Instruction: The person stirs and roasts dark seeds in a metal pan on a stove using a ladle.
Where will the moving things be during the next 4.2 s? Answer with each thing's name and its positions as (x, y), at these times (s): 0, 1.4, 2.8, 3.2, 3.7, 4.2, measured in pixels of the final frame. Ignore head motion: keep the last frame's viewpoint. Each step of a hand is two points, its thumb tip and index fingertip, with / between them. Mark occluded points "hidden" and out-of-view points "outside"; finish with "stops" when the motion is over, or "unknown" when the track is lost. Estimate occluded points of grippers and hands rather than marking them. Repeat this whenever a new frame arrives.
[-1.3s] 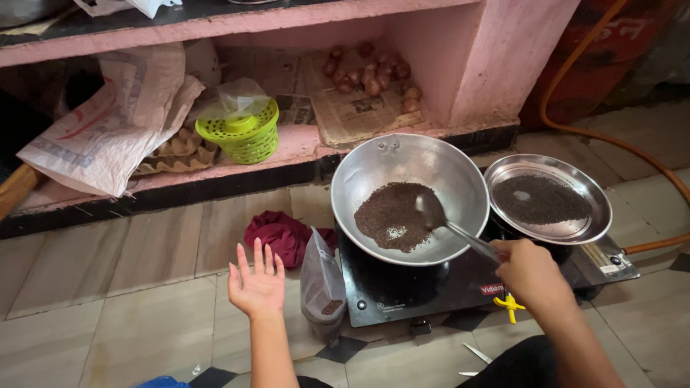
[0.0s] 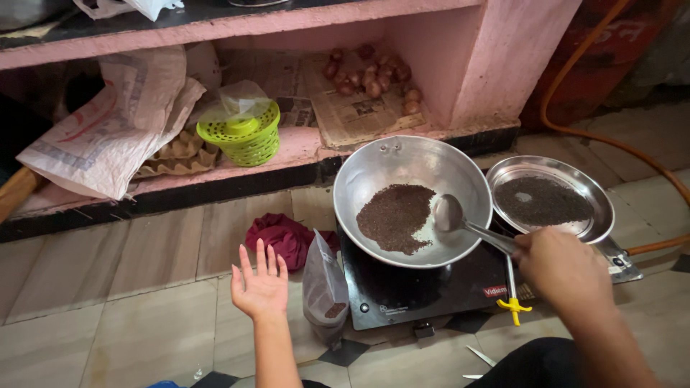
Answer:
steel ladle: (472, 227) (474, 230) (474, 203) (468, 193) (461, 197) (460, 188)
right hand: (519, 253)/(519, 244) (513, 246)/(511, 238) (514, 234)/(506, 220) (506, 231)/(501, 226) (500, 227)/(491, 217) (497, 216)/(488, 205)

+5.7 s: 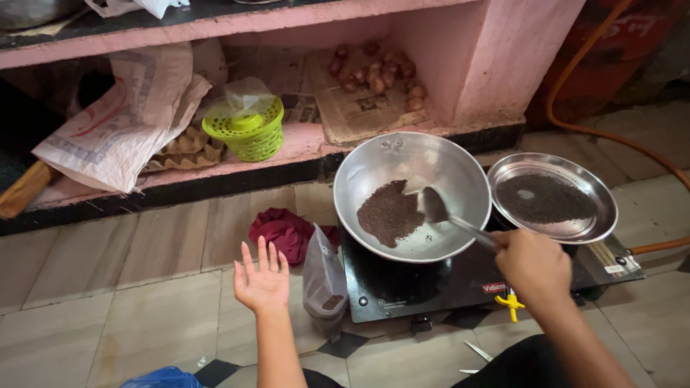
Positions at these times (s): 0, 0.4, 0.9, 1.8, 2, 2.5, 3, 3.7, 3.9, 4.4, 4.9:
steel ladle: (459, 222) (464, 224) (404, 234) (467, 204) (429, 220) (451, 199) (433, 189) (450, 219) (466, 221) (448, 233) (417, 224)
right hand: (503, 248)/(493, 237) (512, 255)/(501, 243) (457, 265)/(445, 252) (502, 236)/(495, 232) (474, 246)/(464, 234) (488, 232)/(481, 223) (469, 222)/(460, 207) (503, 251)/(486, 237) (509, 256)/(497, 245) (504, 270)/(491, 253) (475, 256)/(460, 241)

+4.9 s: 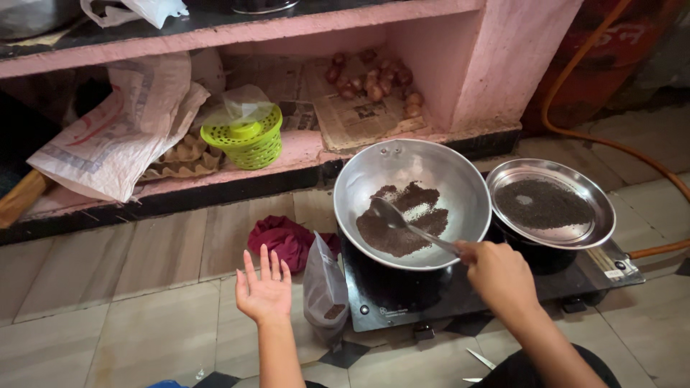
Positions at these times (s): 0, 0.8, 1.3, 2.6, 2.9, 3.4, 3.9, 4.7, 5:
steel ladle: (415, 230) (441, 217) (430, 207) (401, 231) (444, 240) (461, 215) (409, 240) (434, 220) (469, 232)
right hand: (473, 259)/(458, 245) (488, 247)/(479, 235) (482, 235)/(471, 222) (468, 243)/(442, 233) (536, 252)/(501, 244) (521, 251)/(501, 232) (481, 275)/(458, 249) (490, 264)/(479, 247) (515, 294)/(508, 281)

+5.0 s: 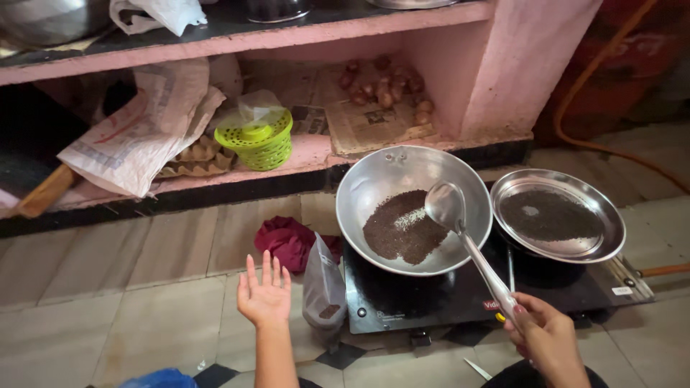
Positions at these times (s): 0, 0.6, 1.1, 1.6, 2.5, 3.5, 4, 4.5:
steel ladle: (469, 244) (483, 255) (469, 267) (469, 256) (477, 232) (481, 241) (462, 238) (442, 247)
left hand: (240, 276)/(248, 255) (224, 290)/(230, 271) (224, 297)/(226, 278) (200, 299)/(218, 279) (235, 280)/(238, 273) (240, 284)/(243, 279) (227, 279)/(236, 266) (190, 298)/(198, 279)
right hand: (514, 309)/(508, 296) (536, 322)/(527, 314) (522, 333)/(517, 324) (530, 321)/(522, 307) (524, 271)/(514, 257) (526, 280)/(516, 266) (514, 284)/(510, 268) (491, 293)/(484, 288)

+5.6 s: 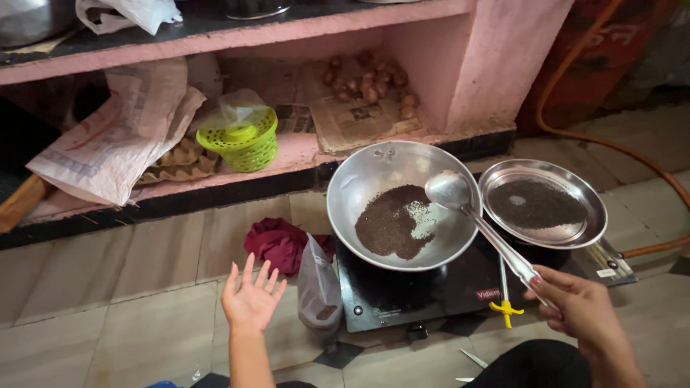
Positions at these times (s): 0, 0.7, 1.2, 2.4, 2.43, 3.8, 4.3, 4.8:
steel ladle: (482, 225) (480, 234) (470, 233) (472, 231) (475, 231) (457, 206) (403, 242) (424, 232)
left hand: (233, 266)/(254, 253) (220, 273)/(241, 257) (219, 274)/(239, 258) (192, 293)/(206, 273) (189, 295)/(203, 272) (196, 289)/(212, 269) (197, 287)/(214, 265) (200, 286)/(216, 264)
right hand: (536, 284)/(529, 271) (528, 285)/(530, 272) (519, 283)/(518, 272) (528, 285)/(523, 272) (533, 285)/(528, 272) (498, 235)/(492, 225) (469, 264)/(455, 252) (469, 261)/(462, 251)

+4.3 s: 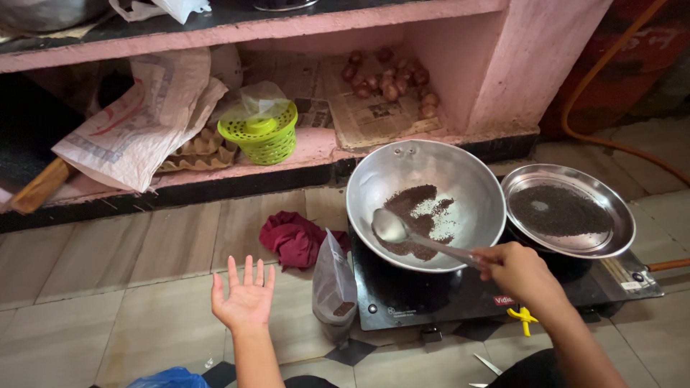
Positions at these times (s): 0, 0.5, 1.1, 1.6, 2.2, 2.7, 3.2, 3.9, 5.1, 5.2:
steel ladle: (420, 240) (443, 231) (468, 204) (470, 224) (437, 256) (444, 263) (476, 227) (467, 210) (431, 205) (444, 199)
right hand: (489, 265)/(475, 253) (489, 263)/(482, 252) (495, 239)/(492, 238) (512, 260)/(499, 248) (496, 288)/(486, 274) (509, 297)/(496, 280) (511, 265)/(501, 252) (502, 248)/(493, 235) (473, 239)/(463, 221) (479, 237)/(472, 224)

